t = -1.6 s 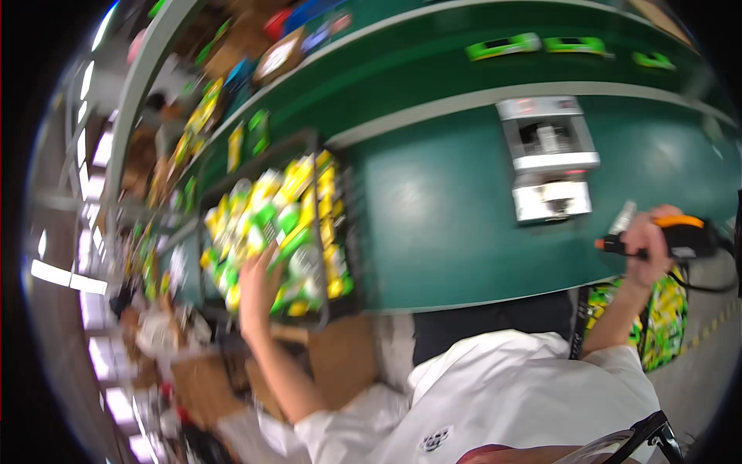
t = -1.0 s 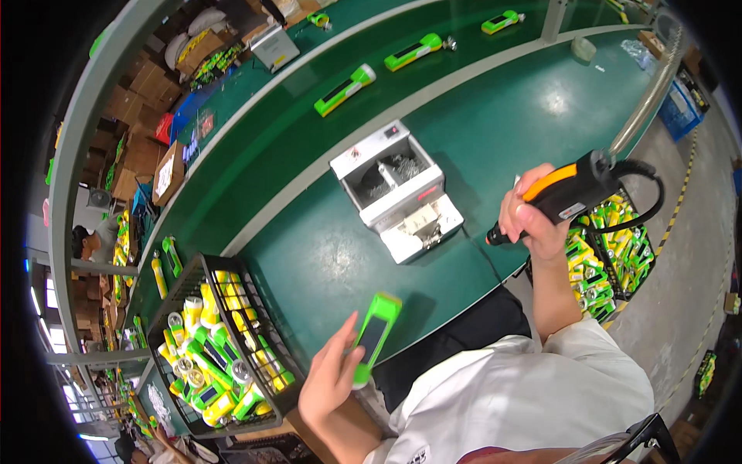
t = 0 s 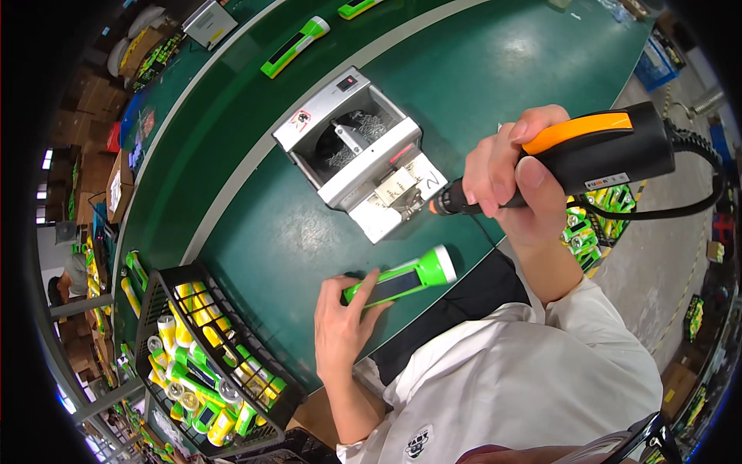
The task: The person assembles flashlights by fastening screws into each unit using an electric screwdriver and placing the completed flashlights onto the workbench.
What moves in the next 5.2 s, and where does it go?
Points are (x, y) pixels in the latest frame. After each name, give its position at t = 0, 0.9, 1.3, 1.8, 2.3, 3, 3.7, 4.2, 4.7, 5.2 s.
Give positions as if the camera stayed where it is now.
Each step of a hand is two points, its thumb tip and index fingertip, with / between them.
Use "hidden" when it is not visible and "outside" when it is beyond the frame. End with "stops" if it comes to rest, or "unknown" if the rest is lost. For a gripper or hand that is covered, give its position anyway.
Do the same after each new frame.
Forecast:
black and orange electric screwdriver: (568, 160) (492, 153) (363, 134) (398, 181) (431, 120) (412, 150) (409, 138) (439, 95) (452, 99) (441, 197)
green and yellow flashlight: (401, 281) (408, 273) (405, 270) (402, 265) (407, 273) (411, 286) (420, 272) (437, 240) (441, 235) (420, 255)
left hand: (383, 307)/(372, 279) (393, 302)/(376, 270) (390, 299)/(376, 267) (382, 297)/(368, 273) (389, 307)/(377, 288) (394, 320)/(377, 298) (394, 313)/(379, 292) (414, 279)/(381, 248) (416, 274)/(390, 255) (416, 274)/(383, 250)
right hand: (521, 160)/(518, 121) (386, 188)/(390, 152) (311, 161)/(312, 138) (340, 135)/(341, 117) (393, 141)/(370, 101) (436, 146)/(401, 92) (427, 147)/(401, 91) (401, 131)/(382, 101) (400, 130)/(381, 105) (370, 244)/(373, 200)

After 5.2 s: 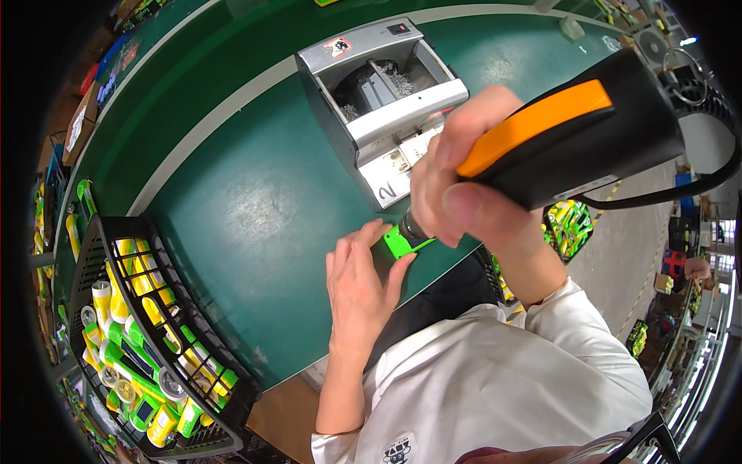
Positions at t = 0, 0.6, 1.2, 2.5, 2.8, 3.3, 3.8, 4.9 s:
black and orange electric screwdriver: (545, 148) (494, 168) (461, 213) (529, 63) (565, 101) (530, 199) (526, 202) (464, 258)
green and yellow flashlight: (417, 234) (410, 238) hidden (441, 220) (439, 220) (407, 235) hidden (456, 206)
left hand: (407, 257)/(379, 223) (408, 258)/(378, 224) (405, 255)/(364, 212) (404, 258)/(395, 230) stops
right hand: (438, 189)/(450, 138) (391, 215)/(402, 177) (373, 255)/(384, 233) (426, 110)/(440, 79) (453, 136)/(470, 95) (439, 231)/(453, 202) (432, 239)/(442, 214) (404, 299)/(408, 277)

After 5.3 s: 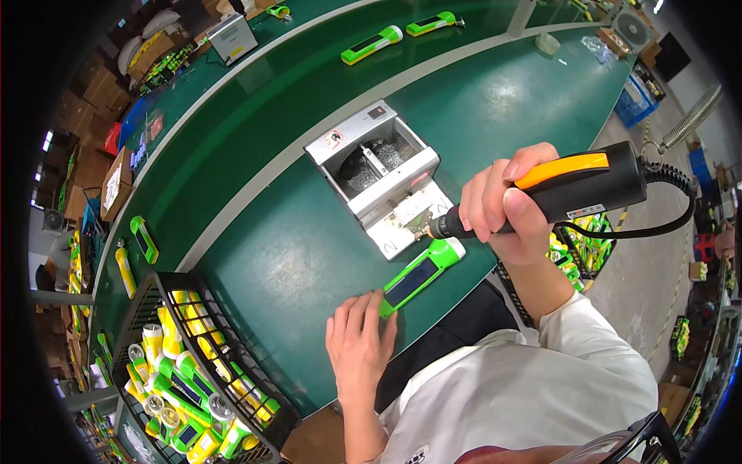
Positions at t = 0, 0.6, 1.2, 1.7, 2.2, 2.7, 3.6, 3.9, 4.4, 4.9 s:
black and orange electric screwdriver: (551, 191) (484, 152) (493, 156) (470, 185) (456, 203) (452, 227) (537, 192) (530, 194) (461, 128) (512, 208)
left hand: (391, 315)/(380, 291) (427, 287)/(418, 257) (418, 289)/(406, 267) (415, 292)/(405, 267) (415, 296)/(407, 270) (416, 296)/(408, 277) (416, 293)/(414, 267) stops
right hand: (511, 198)/(513, 171) (404, 207)/(409, 179) (417, 203)/(424, 175) (403, 231)/(407, 198) (391, 256)/(394, 236) (390, 271)/(396, 253) (511, 196)/(504, 167) (481, 201)/(485, 171) (395, 184)/(400, 157) (429, 235)/(438, 207)

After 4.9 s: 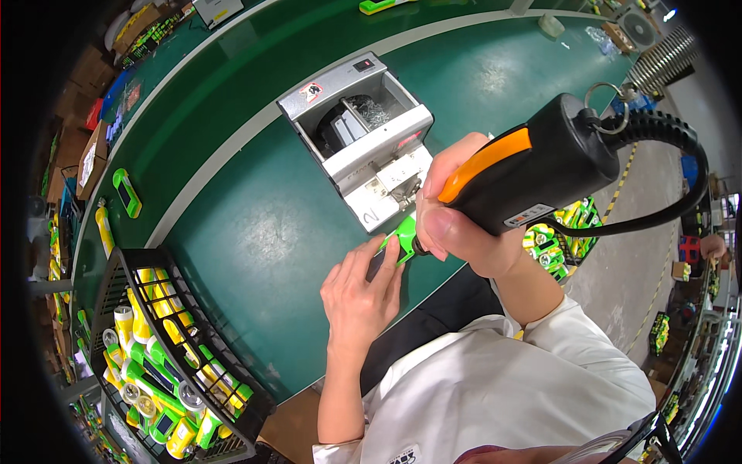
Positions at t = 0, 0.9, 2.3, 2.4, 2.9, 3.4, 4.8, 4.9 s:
black and orange electric screwdriver: (522, 176) (502, 228) (490, 270) (491, 228) (478, 214) (464, 228) (591, 188) (590, 184)
left hand: (394, 268)/(397, 243) (397, 268)/(396, 244) (396, 266)/(395, 242) (398, 267)/(397, 243) (398, 265)/(395, 240) (395, 269)/(395, 243) (393, 269)/(387, 242) (390, 279)/(377, 246)
right hand: (419, 202)/(432, 169) (408, 250)/(422, 242) (407, 276)/(421, 265) (416, 250)/(426, 229) (405, 245)/(419, 215) (392, 258)/(400, 237) (537, 190)/(544, 162) (549, 181)/(548, 157)

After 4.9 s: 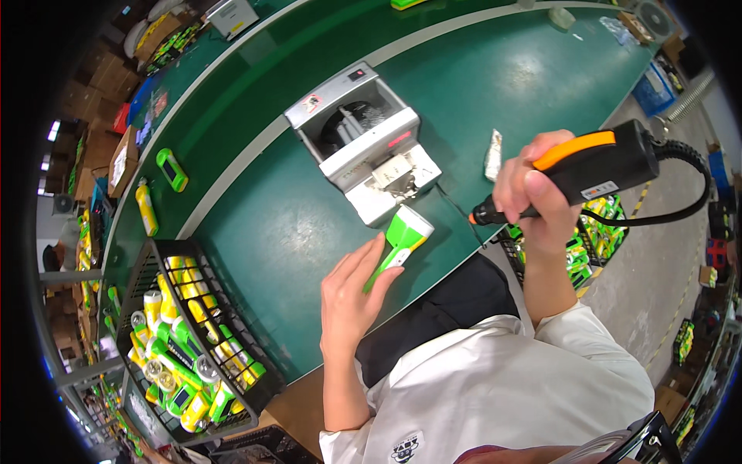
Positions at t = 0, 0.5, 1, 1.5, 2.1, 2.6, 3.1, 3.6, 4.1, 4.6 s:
black and orange electric screwdriver: (574, 174) (559, 150) (557, 150) (554, 188) (513, 217) (573, 194) (430, 260) (383, 294) (380, 320) (387, 320)
green and yellow flashlight: (395, 248) (300, 247) (284, 241) (299, 296) (390, 306) (405, 256) (393, 263) (396, 257) (378, 275) (381, 270)
left hand: (394, 269)/(381, 238) (253, 251)/(291, 230) (259, 249)/(271, 222) (291, 317)/(264, 278) (381, 345)/(363, 268) (406, 278)/(386, 243) (380, 298)/(362, 275) (377, 300)/(362, 276) (375, 298)/(359, 277) (377, 297)/(341, 267)
right hand: (529, 172)/(530, 149) (533, 150)/(528, 126) (524, 160)/(520, 136) (522, 196)/(517, 165) (453, 260)/(452, 225) (519, 210)/(519, 179) (383, 293)/(378, 247) (358, 317)/(358, 277) (342, 331)/(353, 315) (352, 332)/(350, 311)

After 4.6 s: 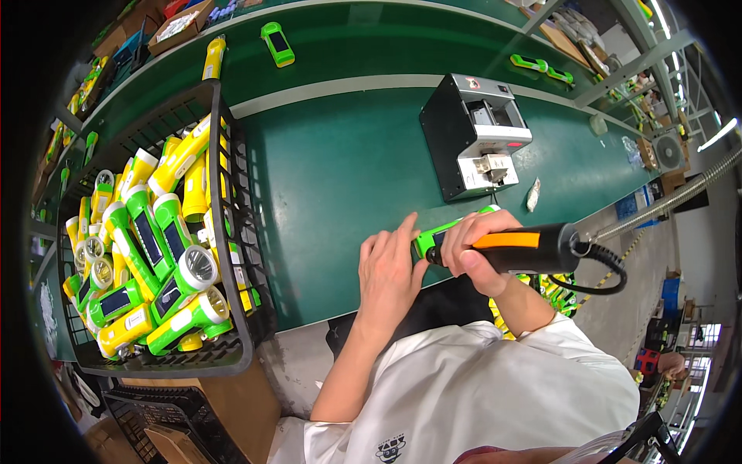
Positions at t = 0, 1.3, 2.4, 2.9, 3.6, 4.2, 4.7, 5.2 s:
black and orange electric screwdriver: (512, 248) (499, 232) (585, 213) (568, 229) (579, 190) (558, 191) (619, 208) (605, 196)
green and yellow flashlight: (446, 234) (426, 246) (467, 227) (465, 226) (471, 226) (469, 226) (463, 231) (470, 104)
left hand: (422, 262)/(415, 216) (425, 260)/(407, 215) (457, 246)/(459, 219) (458, 245)/(459, 217) (463, 243)/(460, 216) (463, 243)/(460, 217) (448, 251)/(449, 215) (454, 125)/(453, 80)
right hand: (460, 260)/(469, 238) (432, 233)/(446, 222) (542, 214)/(550, 196) (518, 229)/(529, 220) (537, 187)/(546, 172) (502, 192)/(518, 178) (593, 198)/(595, 182) (591, 188)/(591, 181)

